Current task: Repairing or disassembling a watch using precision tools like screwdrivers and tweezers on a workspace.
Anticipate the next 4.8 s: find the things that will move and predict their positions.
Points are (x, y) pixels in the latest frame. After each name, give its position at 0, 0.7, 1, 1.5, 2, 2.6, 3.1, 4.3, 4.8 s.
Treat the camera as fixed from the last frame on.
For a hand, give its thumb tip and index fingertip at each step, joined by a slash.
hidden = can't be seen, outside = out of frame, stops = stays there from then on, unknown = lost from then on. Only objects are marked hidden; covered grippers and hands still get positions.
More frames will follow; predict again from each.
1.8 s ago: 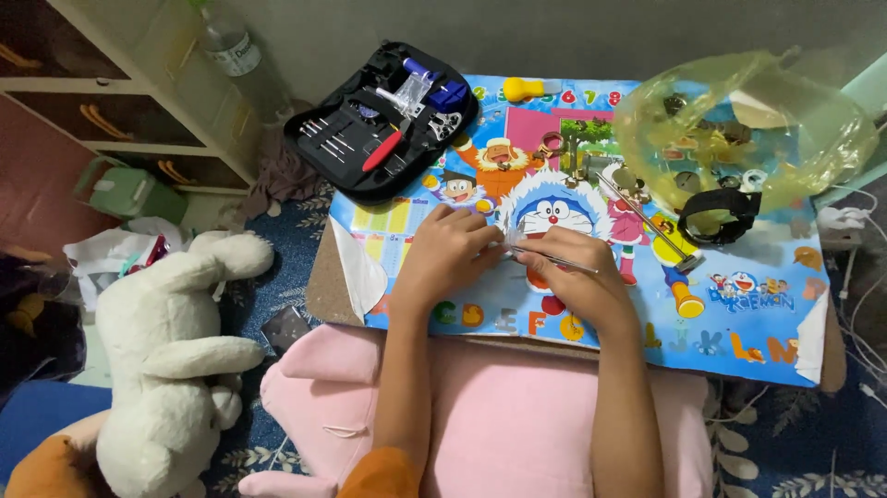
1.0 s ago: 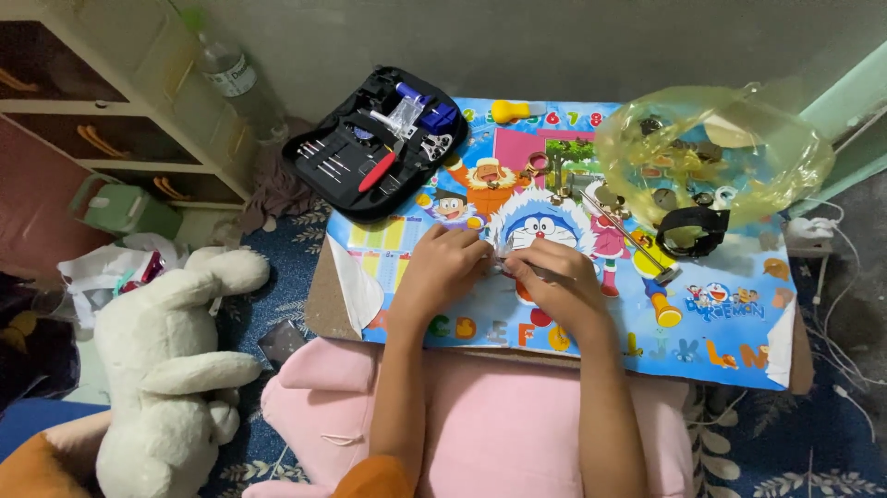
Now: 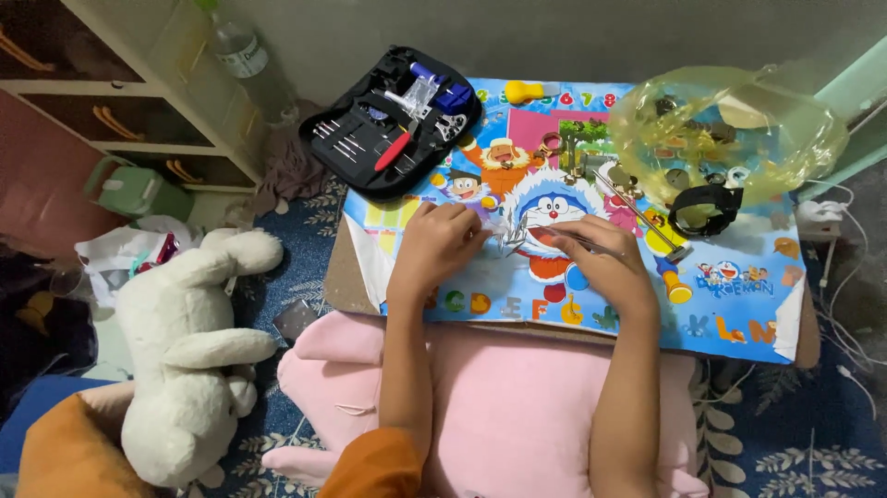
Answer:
metal tweezers: (577, 239) (562, 239) (563, 244) (560, 246) (565, 251) (553, 243) (569, 247) (550, 250) (575, 248)
left hand: (482, 230)/(475, 234) (481, 225)/(476, 223) (479, 223)/(476, 220) (480, 225)/(480, 220) (489, 230)/(488, 224) stops
right hand: (551, 231)/(549, 230) (534, 230)/(539, 240) (541, 233)/(547, 248) (541, 233)/(549, 255) (531, 227)/(548, 254) (523, 227)/(539, 250) (553, 235)/(565, 267) (521, 233)/(538, 258) (554, 236)/(565, 268)

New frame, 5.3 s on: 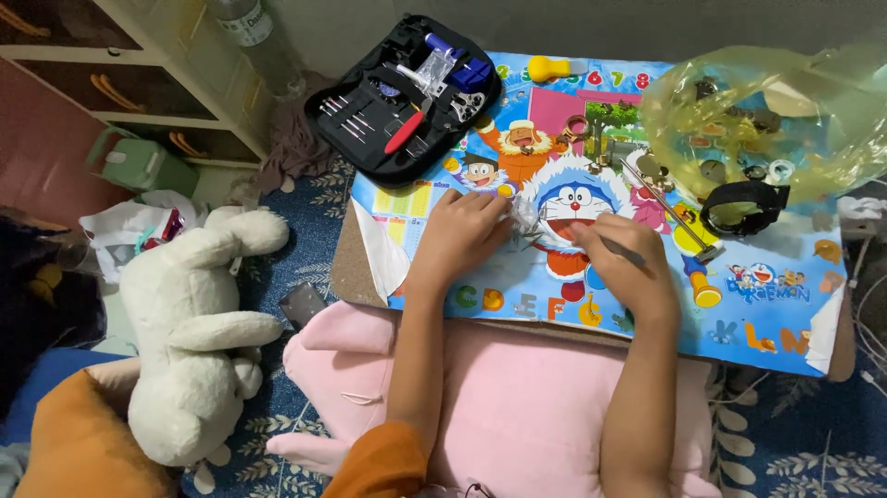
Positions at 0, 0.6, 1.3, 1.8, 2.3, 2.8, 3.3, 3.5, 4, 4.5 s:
metal tweezers: (606, 242) (592, 249) (577, 247) (589, 235) (603, 233) (679, 245) hidden hidden hidden hidden
right hand: (572, 222)/(578, 253) (555, 227)/(562, 244) (554, 228)/(575, 273) (563, 215)/(578, 253) (575, 206)/(593, 239) (666, 196)/(638, 222) (596, 158)/(593, 141) (580, 160)/(584, 150) (651, 368)/(634, 369) outside

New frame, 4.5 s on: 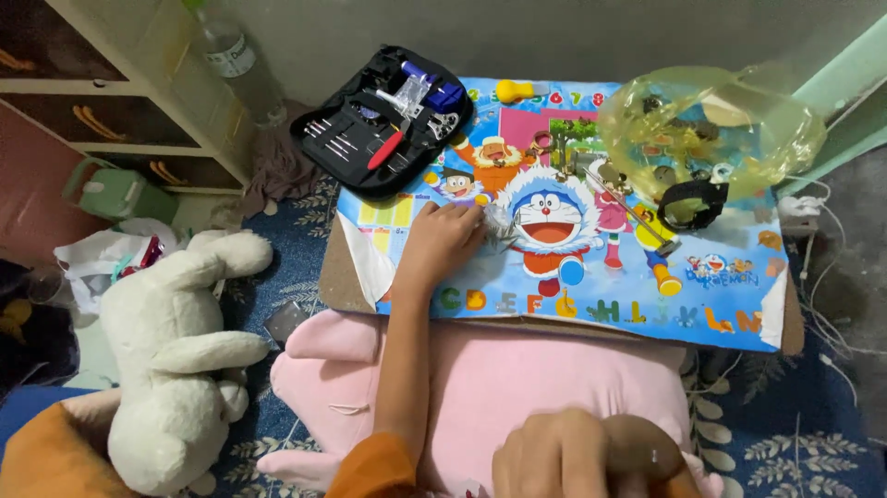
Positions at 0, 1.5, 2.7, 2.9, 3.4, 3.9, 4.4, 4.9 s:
metal tweezers: hidden hidden (571, 227) (565, 232) (578, 183) (548, 207) (562, 199) (561, 199)
right hand: (605, 483)/(598, 467) (616, 338)/(587, 247) (558, 227)/(561, 230) (553, 233)/(557, 236) (564, 196)/(561, 200) (542, 220)/(533, 209) (555, 209)/(544, 203) (551, 203)/(545, 199)

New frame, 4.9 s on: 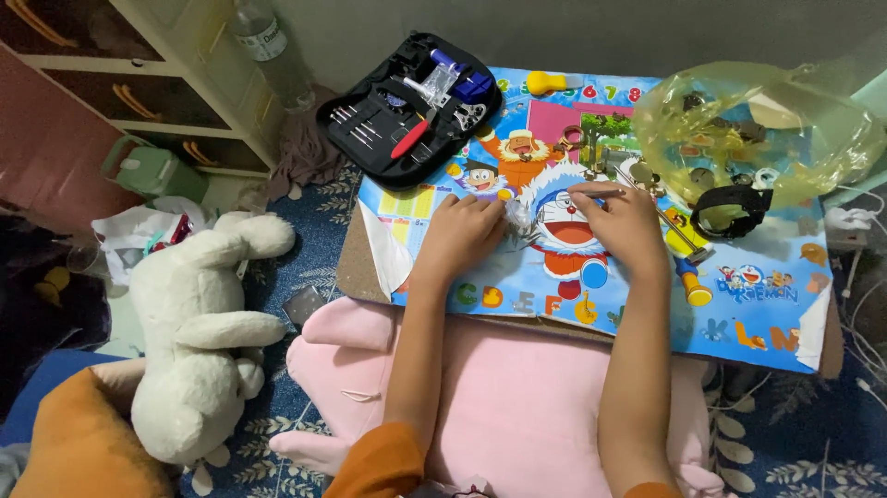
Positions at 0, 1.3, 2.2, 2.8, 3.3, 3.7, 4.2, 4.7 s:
metal tweezers: (589, 195) (587, 186) (580, 192) (575, 194) (572, 193) (556, 183) (541, 190) (548, 200)
small clear plastic parts bag: (518, 216) (519, 215) (519, 214) (517, 214) (513, 210) (493, 189) (498, 192) (501, 192)
left hand: (500, 221)/(498, 219) (504, 222)/(499, 220) (501, 222)/(501, 220) (501, 223)/(499, 218) (497, 217)/(495, 217) (483, 204)/(481, 203) (489, 203)/(487, 201) (489, 204)/(488, 198)
right hand: (578, 199)/(572, 194) (570, 185)/(582, 208) (565, 186)/(577, 214) (560, 190)/(574, 223) (584, 194)/(578, 185) (540, 203)/(540, 188) (531, 208)/(537, 203) (537, 206)/(548, 196)

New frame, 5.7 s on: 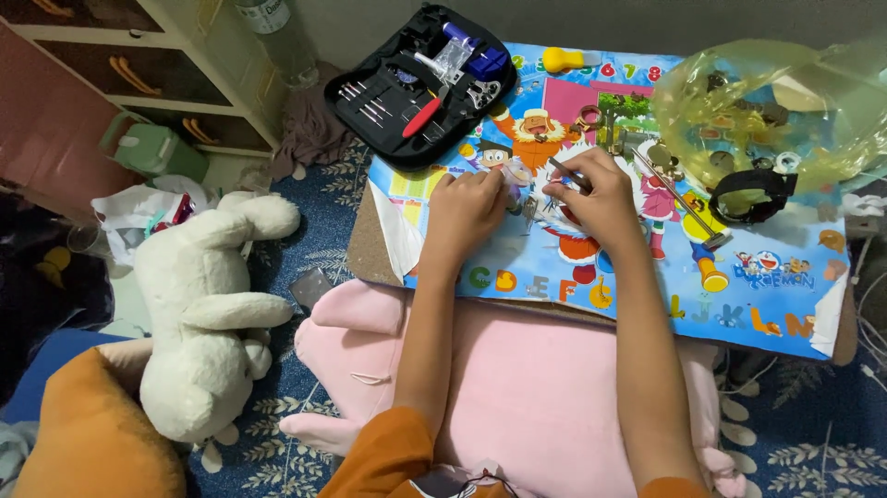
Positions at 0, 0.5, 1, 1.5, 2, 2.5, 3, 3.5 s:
metal tweezers: (570, 173) (573, 167) (588, 153) (590, 152) (612, 143) (590, 152) (592, 149) (606, 145)
left hand: (503, 187)/(500, 183) (502, 188)/(498, 183) (523, 205)/(507, 159) (556, 182)/(552, 179) (545, 185)/(545, 181) (554, 184)/(550, 178) (550, 183)/(546, 188) (541, 190)/(534, 195)
right hand: (548, 187)/(555, 177) (562, 174)/(559, 168) (579, 174)/(573, 166) (575, 171)/(571, 165) (595, 164)/(592, 157) (575, 172)/(570, 166) (574, 171)/(571, 166) (588, 164)/(586, 157)

